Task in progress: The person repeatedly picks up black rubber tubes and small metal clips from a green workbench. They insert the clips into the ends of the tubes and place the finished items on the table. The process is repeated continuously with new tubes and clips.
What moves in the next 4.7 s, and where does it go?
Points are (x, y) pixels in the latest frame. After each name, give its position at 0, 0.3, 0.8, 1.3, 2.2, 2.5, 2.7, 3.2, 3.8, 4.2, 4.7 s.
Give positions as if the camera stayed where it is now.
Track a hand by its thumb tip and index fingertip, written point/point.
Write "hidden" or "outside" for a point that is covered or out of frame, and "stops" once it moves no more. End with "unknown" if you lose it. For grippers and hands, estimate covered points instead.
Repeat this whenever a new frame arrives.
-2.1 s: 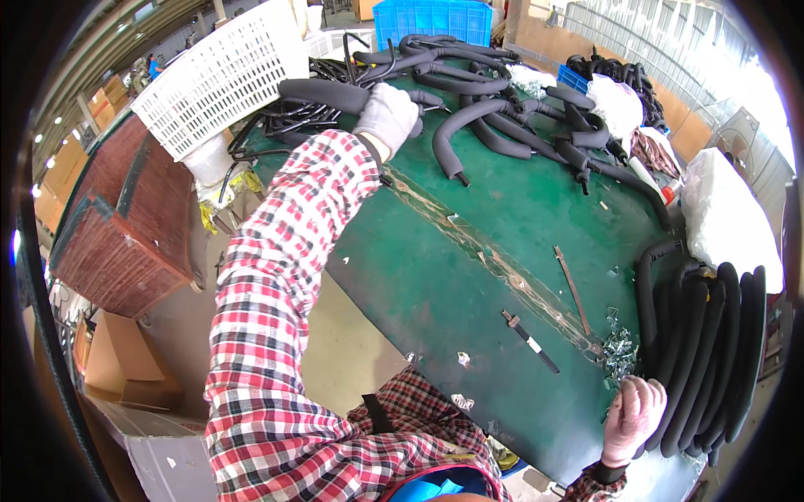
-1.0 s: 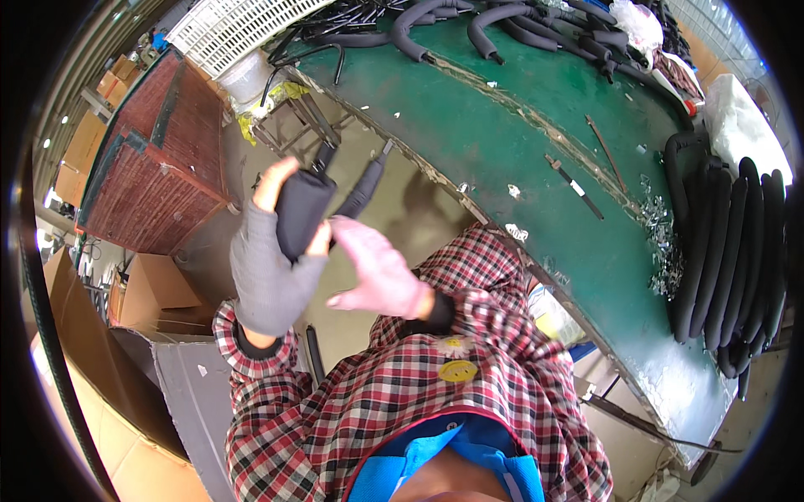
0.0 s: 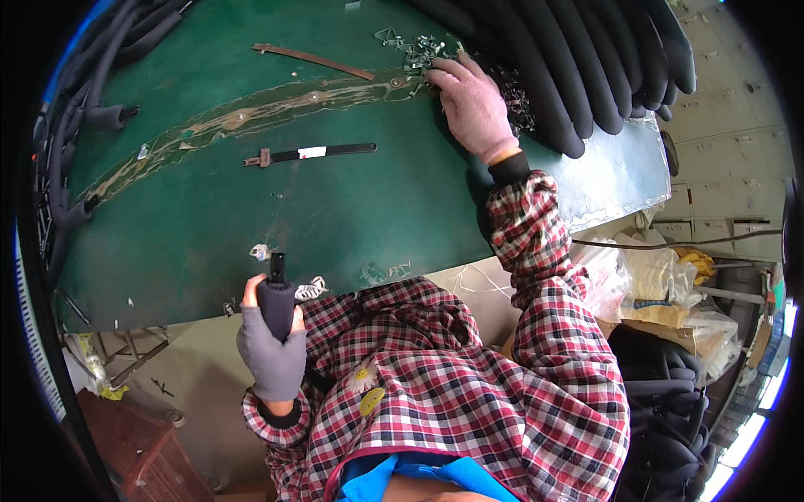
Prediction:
black foam-covered curved tube: (276, 305) (276, 315) (263, 318) (266, 321) (264, 325) (283, 314) (295, 312) (299, 312) (281, 297) stops
flat metal tool with black handle and white band: (310, 153) (310, 153) (310, 153) (310, 153) (310, 153) (310, 153) (310, 153) (310, 153) (310, 153) (317, 163) (307, 227)
small metal spring clip: hidden (437, 100) (335, 259) (294, 316) (284, 311) (290, 238) (278, 267) (285, 267) (276, 252) (287, 253) (286, 252)
left hand: (293, 310)/(258, 272) (297, 317)/(260, 280) (279, 323)/(248, 297) (285, 325)/(258, 308) (288, 319)/(247, 303) (302, 308)/(266, 292) (310, 309)/(273, 292) (312, 308)/(274, 293) (297, 296)/(264, 269) (297, 300)/(272, 266) (301, 297)/(273, 263)
right hand: (449, 90)/(436, 72) (440, 113)/(441, 106) (346, 249)/(345, 247) (290, 303)/(279, 313) (284, 306)/(276, 306) (296, 233)/(281, 236) (279, 253)/(270, 263) (279, 258)/(274, 269) (305, 174)/(303, 158) (328, 151)/(331, 151) (316, 221)/(313, 214)

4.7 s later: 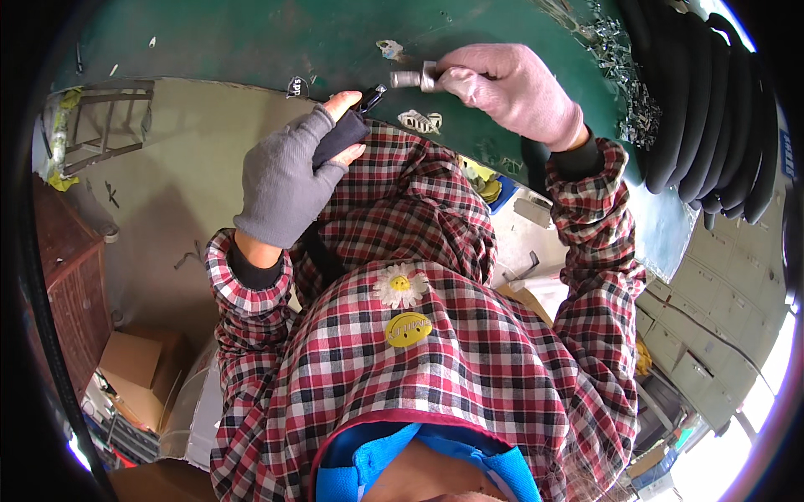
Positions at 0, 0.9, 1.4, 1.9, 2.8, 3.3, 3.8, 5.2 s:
black foam-covered curved tube: (342, 136) (361, 169) (356, 169) (350, 161) (203, 274) (328, 159) (321, 172) (320, 120)
flat metal tool with black handle and white band: (440, 78) (422, 110) (407, 119) (401, 118) (478, 47) (507, 24) stops
small metal spring clip: (381, 89) (398, 127) hidden hidden hidden hidden hidden hidden
small metal spring clip: hidden hidden hidden hidden hidden hidden (595, 57) (384, 113)
left hand: (359, 148)/(357, 91) (361, 180)/(375, 124) (358, 179)/(373, 124) (347, 169)/(364, 116) (106, 324)/(75, 269) (250, 166)/(228, 123) (344, 189)/(342, 130) (364, 126)/(346, 77)
right hand: (447, 80)/(441, 71) (431, 107)/(445, 110) (416, 115)/(443, 106) (404, 107)/(437, 102) (440, 60)/(442, 32) (317, 215)/(311, 185) (590, 56)/(595, 50) (390, 125)/(388, 118)

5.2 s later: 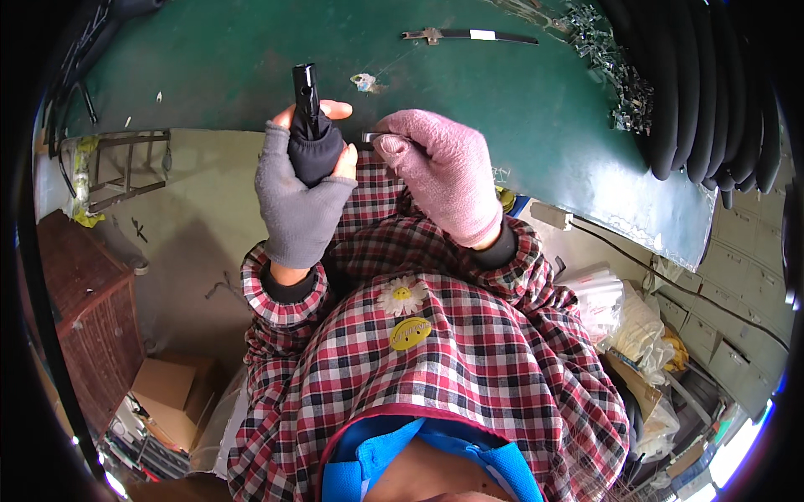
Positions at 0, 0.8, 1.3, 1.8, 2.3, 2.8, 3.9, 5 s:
black foam-covered curved tube: (314, 151) (328, 198) (331, 190) (342, 191) (348, 190) (337, 153) (333, 157) (332, 169)
flat metal tool with black handle and white band: (477, 35) (477, 35) (477, 35) (477, 35) (477, 35) (472, 33) (409, 111) (386, 125)
small metal spring clip: (371, 137) (352, 158) (359, 160) (371, 116) (369, 127) (358, 107) (374, 128) hidden
left hand: (355, 152)/(331, 109) (354, 182)/(335, 143) (359, 174)/(338, 137) (359, 169)/(350, 136) (368, 172)/(356, 139) (345, 150)/(339, 109) (355, 168)/(358, 125) (355, 170)/(362, 128)
right hand: (376, 148)/(375, 141) (368, 144)/(332, 154) (374, 153)/(355, 149) (390, 103)/(352, 106) (389, 112)/(356, 115) (461, 30)/(465, 18) (422, 108)/(427, 102) (399, 115)/(418, 117)

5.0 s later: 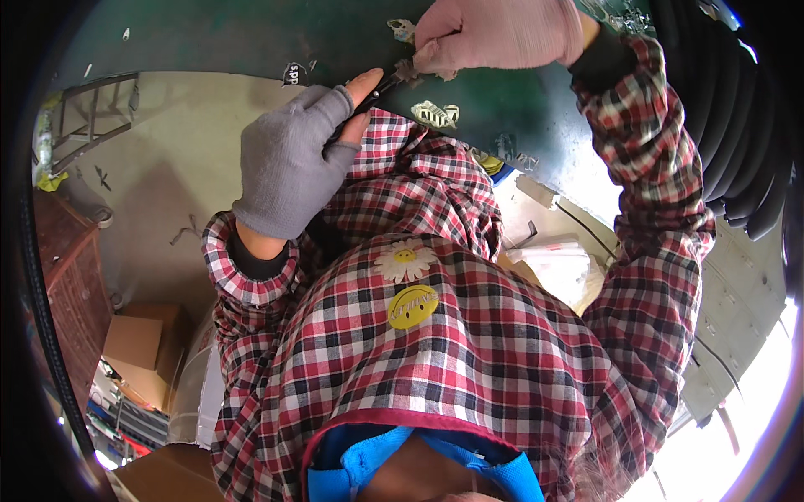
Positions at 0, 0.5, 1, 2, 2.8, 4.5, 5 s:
black foam-covered curved tube: (352, 115) (242, 253) (678, 266) (756, 93) (766, 152) stops
black foam-covered curved tube: hidden hidden hidden hidden hidden (305, 98) (314, 123)
flat metal tool with black handle and white band: (410, 70) outside stops
small metal spring clip: hidden hidden hidden hidden hidden (370, 88) (341, 107)
left hand: (361, 116)/(378, 69) (161, 230)/(157, 194) unknown
right hand: (426, 62)/(443, 67) (452, 27)/outside (569, 190)/(609, 162) (742, 119)/(766, 130) unknown

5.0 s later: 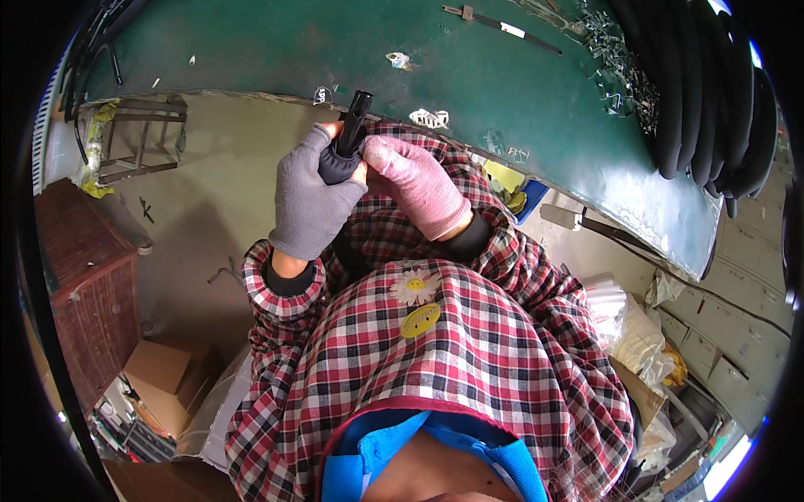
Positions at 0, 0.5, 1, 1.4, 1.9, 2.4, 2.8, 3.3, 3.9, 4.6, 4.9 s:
black foam-covered curved tube: (339, 163) (344, 184) (357, 179) (370, 169) (344, 144) (357, 128) (363, 132) (374, 148) (374, 157) (373, 154) (282, 177)
flat metal tool with black handle and white band: (509, 29) (509, 29) (509, 29) (509, 29) (509, 29) (475, 84) (437, 95) (435, 107) (425, 115) (410, 121) (461, 59)
small metal spring clip: (362, 149) (384, 153) (402, 119) (393, 124) (373, 101) (386, 100) (393, 105) (404, 123) hidden hidden hidden
left hand: (363, 162)/(352, 132) (373, 175)/(358, 133) (373, 169)/(366, 139) (382, 169)/(374, 138) (360, 143)/(357, 102) (361, 138)/(368, 101) (366, 142)/(374, 104) (370, 159)/(384, 118) (371, 164)/(387, 122) (371, 164)/(385, 125) (316, 191)/(311, 149)
right hand: (371, 147)/(349, 149) (400, 148)/(378, 141) (424, 103)/(386, 107) (412, 109)/(381, 112) (470, 54)/(473, 28) (488, 80)/(489, 77) (444, 96)/(443, 90) (438, 110)/(445, 113) (428, 115)/(450, 113) (419, 122)/(439, 119) (468, 69)/(482, 70)

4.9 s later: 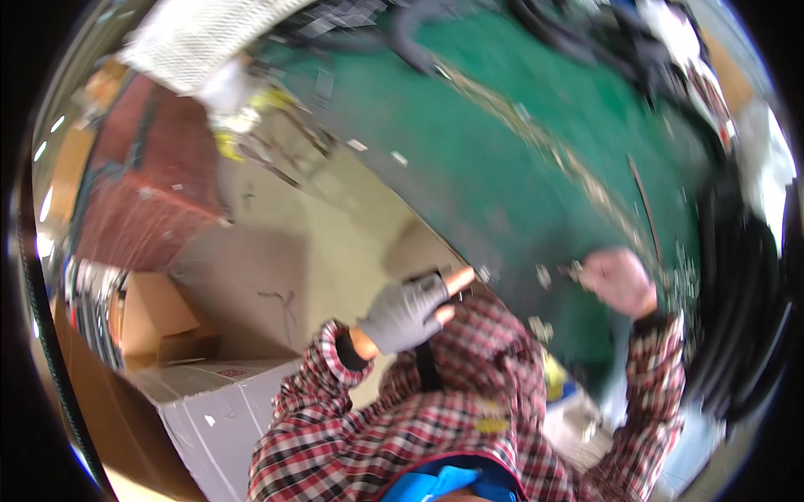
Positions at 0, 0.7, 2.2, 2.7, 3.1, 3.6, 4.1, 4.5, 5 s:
black foam-covered curved tube: (433, 286) (341, 383) (470, 290) (478, 299) (471, 304) (471, 313) (474, 310) (470, 307) (491, 328)
flat metal tool with black handle and white band: (580, 271) (600, 240) stops
small metal spring clip: hidden hidden (643, 305) (508, 300) (499, 309) (494, 309) (498, 306) (498, 311) (528, 298)
left hand: (448, 310)/(466, 283) (197, 322)/(194, 292) (483, 304)/(489, 277) (495, 313)/(500, 284) (482, 315)/(487, 285) (486, 323)/(490, 293) (488, 320)/(493, 290) (489, 319)/(491, 287) (507, 335)/(510, 299)
right hand: (581, 280)/(588, 284) (472, 358)/(440, 325) (639, 303)/(644, 296) (502, 307)/(508, 302) (515, 303)/(486, 297) (504, 313)/(484, 303) (501, 313)/(485, 304) (513, 309)/(502, 299) (542, 292)/(517, 281)

